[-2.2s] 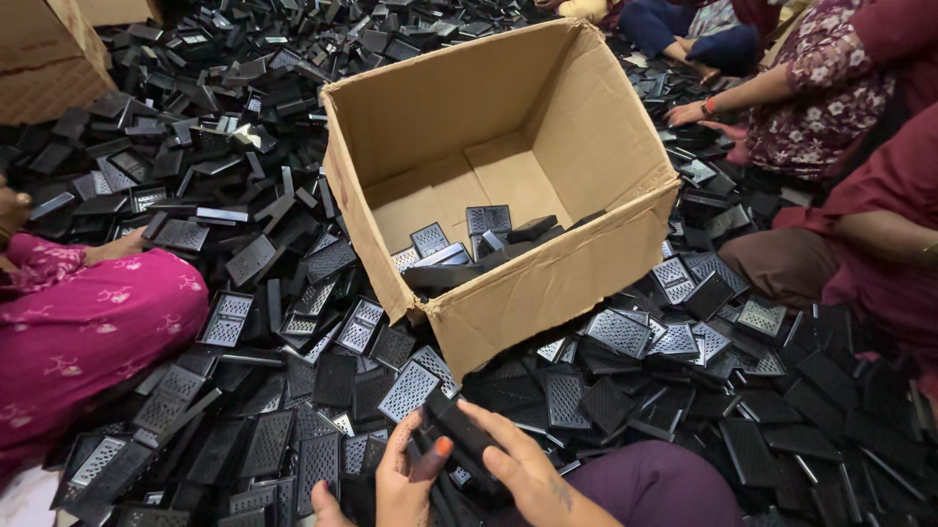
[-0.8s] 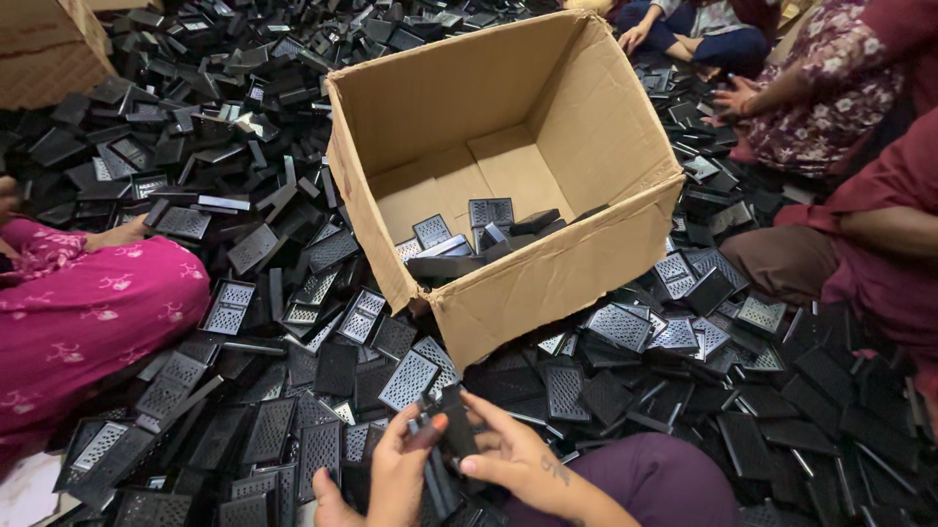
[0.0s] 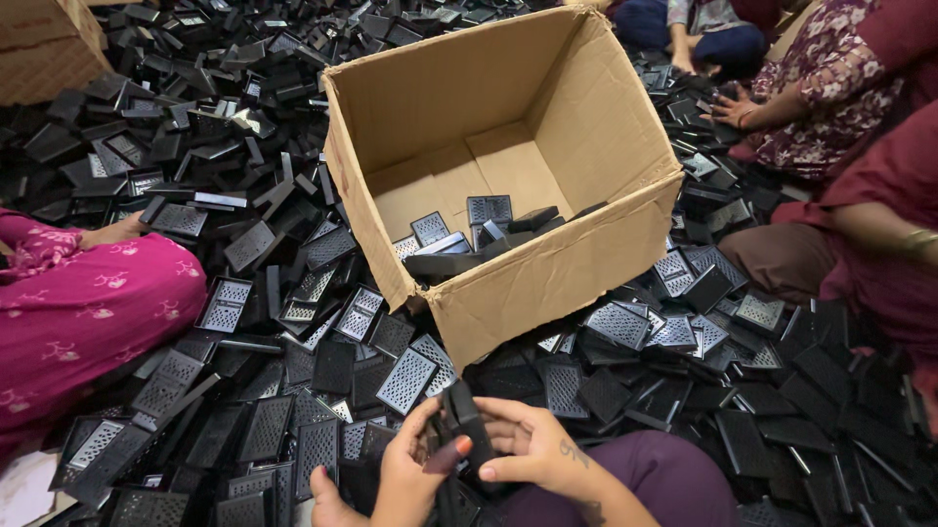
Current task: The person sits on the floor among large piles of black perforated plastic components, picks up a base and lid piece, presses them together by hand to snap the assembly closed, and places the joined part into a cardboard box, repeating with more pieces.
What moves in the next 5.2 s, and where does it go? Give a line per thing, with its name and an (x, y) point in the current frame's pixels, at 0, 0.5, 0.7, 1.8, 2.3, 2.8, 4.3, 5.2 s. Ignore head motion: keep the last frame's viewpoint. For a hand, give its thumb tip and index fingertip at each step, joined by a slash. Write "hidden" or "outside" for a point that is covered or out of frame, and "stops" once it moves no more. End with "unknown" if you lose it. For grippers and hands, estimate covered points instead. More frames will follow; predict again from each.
black plastic case: (463, 427) (463, 431) (469, 435) (471, 406) (502, 221) (430, 228) stops
black plastic case: hidden hidden hidden (453, 467) (453, 455) (440, 437) (470, 438) (463, 410)
left hand: (463, 450)/(444, 407) (467, 470)/(442, 413) (477, 474)/(454, 411) (424, 419)/(431, 398) (441, 412)/(456, 411) (418, 411)/(431, 398) (459, 424)/(452, 404) (439, 401)/(448, 396)
right hand: (488, 474)/(471, 405) (490, 493)/(473, 406) (492, 495)/(472, 402) (484, 422)/(491, 408) (517, 260)/(503, 227) (569, 344)/(597, 330) (514, 408)/(516, 374) (484, 405)/(498, 367)

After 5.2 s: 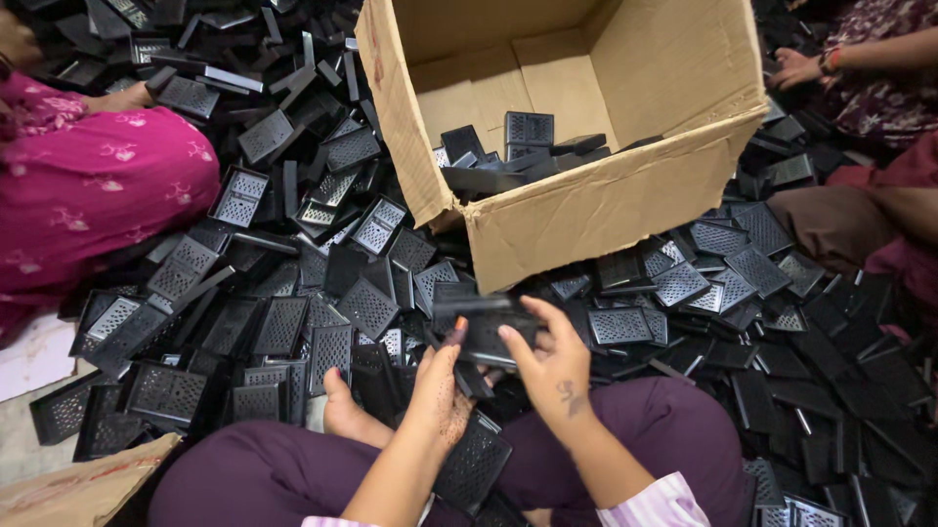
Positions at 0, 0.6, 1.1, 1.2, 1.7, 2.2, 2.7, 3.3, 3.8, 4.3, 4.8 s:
black plastic case: (481, 337) (459, 341) (467, 319) (468, 314) (474, 309) (480, 312) (483, 308) (480, 312) (485, 325) (515, 368) (503, 342)
left hand: (457, 325)/(465, 321) (468, 339)/(453, 315) (473, 349)/(454, 304) (472, 355)/(455, 304) (460, 352)/(442, 319) (481, 356)/(445, 316) (485, 364)/(465, 305) (480, 357)/(459, 325) (476, 367)/(461, 333) (469, 398)/(461, 358) (484, 390)/(469, 364)
right hand: (503, 335)/(521, 300) (477, 390)/(486, 316) (483, 398)/(482, 322) (485, 399)/(478, 325) (471, 416)/(469, 337) (462, 406)/(473, 326) (480, 401)/(478, 309) (469, 391)/(487, 301) (467, 401)/(478, 310) (508, 338)/(516, 350) (519, 300)/(523, 320)

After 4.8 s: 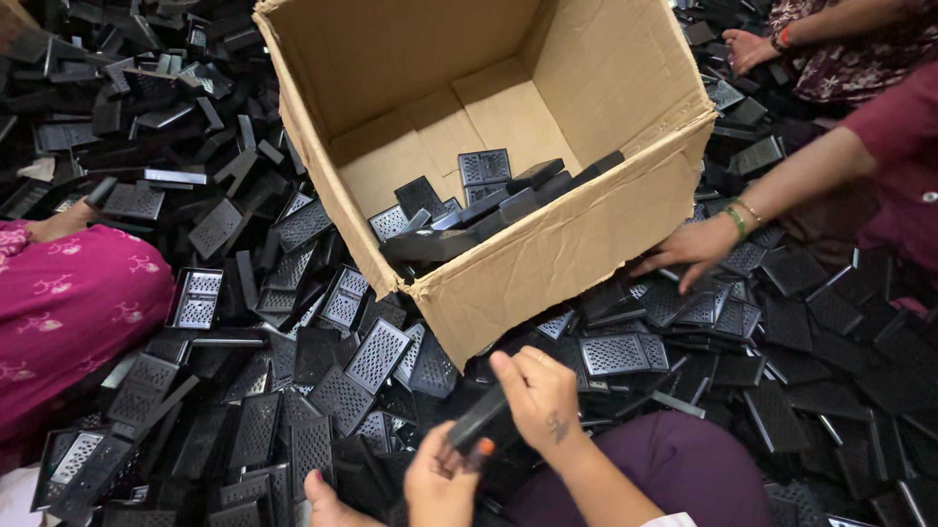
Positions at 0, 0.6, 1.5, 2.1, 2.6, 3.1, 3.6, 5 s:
open cardboard box: (488, 161) (488, 161) (488, 161) (488, 161) (488, 161) (488, 161) (488, 161) (485, 109)
black plastic case: (481, 419) (463, 426) (469, 181) stops
black perforated plastic piece: hidden hidden (460, 406) (468, 406) (473, 420) (487, 416) (510, 416) hidden
black perforated plastic piece: (614, 354) (614, 354) (614, 354) (615, 367) (528, 472) (551, 476) (551, 476) hidden
left hand: (487, 450)/(466, 423) (470, 439)/(463, 438) (467, 426)/(433, 398) (492, 428)/(442, 407) (491, 455)/(436, 415) (491, 447)/(455, 396) (519, 455)/(484, 391) (466, 246)/(338, 187)
right hand: (498, 358)/(508, 377) (464, 411)/(499, 405) (608, 226)/(623, 199) (607, 370)/(632, 325) (520, 429)/(516, 402) (692, 369)/(724, 351) (611, 396)/(587, 331) (486, 368)/(502, 324)

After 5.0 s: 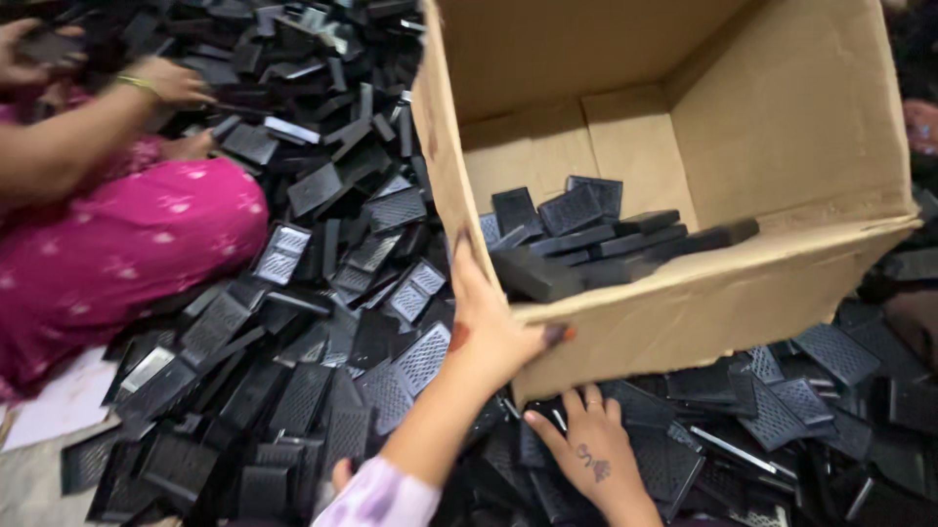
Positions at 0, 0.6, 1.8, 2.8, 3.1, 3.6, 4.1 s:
open cardboard box: (652, 183) (711, 161) (647, 285) stops
black plastic case: hidden hidden (514, 491) (504, 419) (493, 412) (502, 429) (521, 445)
left hand: (561, 302)/(444, 202) (543, 161)/(489, 85) outside/(508, 438) (485, 431)/(457, 363) (485, 437)/(463, 359) (501, 466)/(485, 390) (506, 495)/(515, 432)
right hand: (532, 417)/(561, 373) (539, 407)/(572, 345) (548, 431)/(553, 415) (640, 402)/(610, 331) (505, 470)/(509, 387) (504, 486)/(515, 385) (500, 469)/(513, 394)

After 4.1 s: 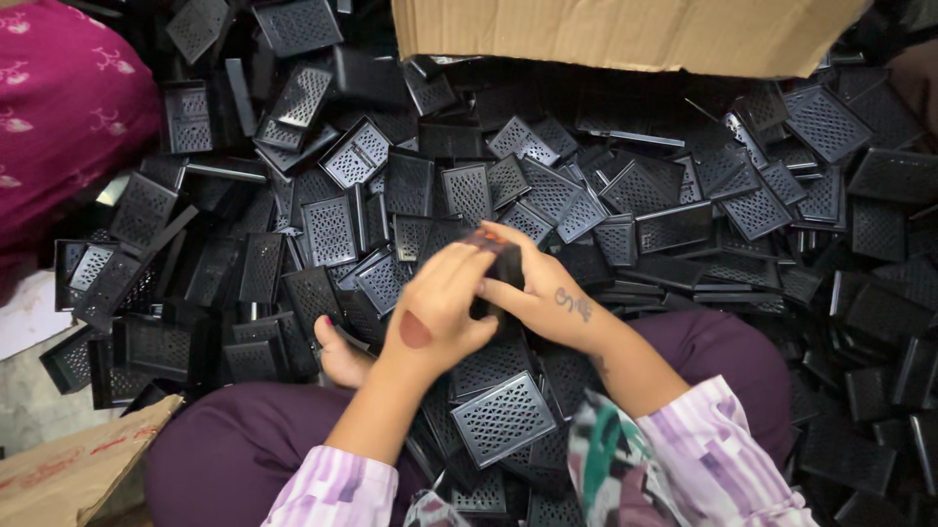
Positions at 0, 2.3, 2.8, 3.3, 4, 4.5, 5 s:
black plastic case: hidden (527, 335) (495, 287) (462, 263) (447, 245) (456, 226) (447, 226)
left hand: (489, 311)/(488, 250) (491, 377)/(524, 305) (509, 316)/(482, 261) (441, 220)/(446, 204) (464, 226)/(452, 215) (482, 235)/(457, 208) (481, 245)/(467, 212)

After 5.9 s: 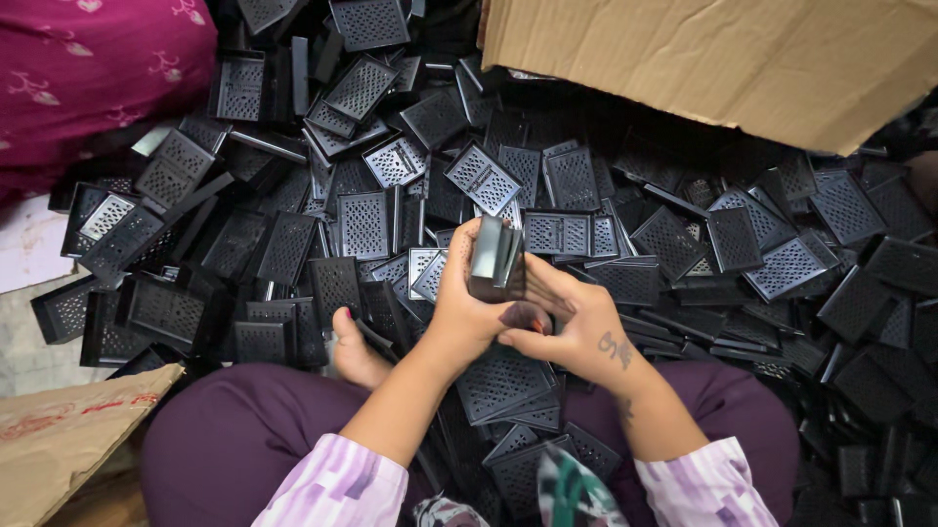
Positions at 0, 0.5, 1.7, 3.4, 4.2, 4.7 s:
black plastic case: (495, 259) (512, 274) (520, 261) (675, 191) hidden hidden
black perforated plastic piece: hidden hidden hidden (450, 227) (483, 261) (510, 276)
left hand: (540, 309)/(499, 226) (566, 341)/(506, 232) (543, 310)/(523, 229) (473, 225)/(454, 198) (433, 218)/(466, 203) (477, 235)/(514, 241)
right hand: (510, 340)/(519, 253) (519, 353)/(532, 251) (523, 344)/(519, 263) (666, 224)/(723, 186) (770, 171)/(791, 151) (567, 284)/(588, 259)

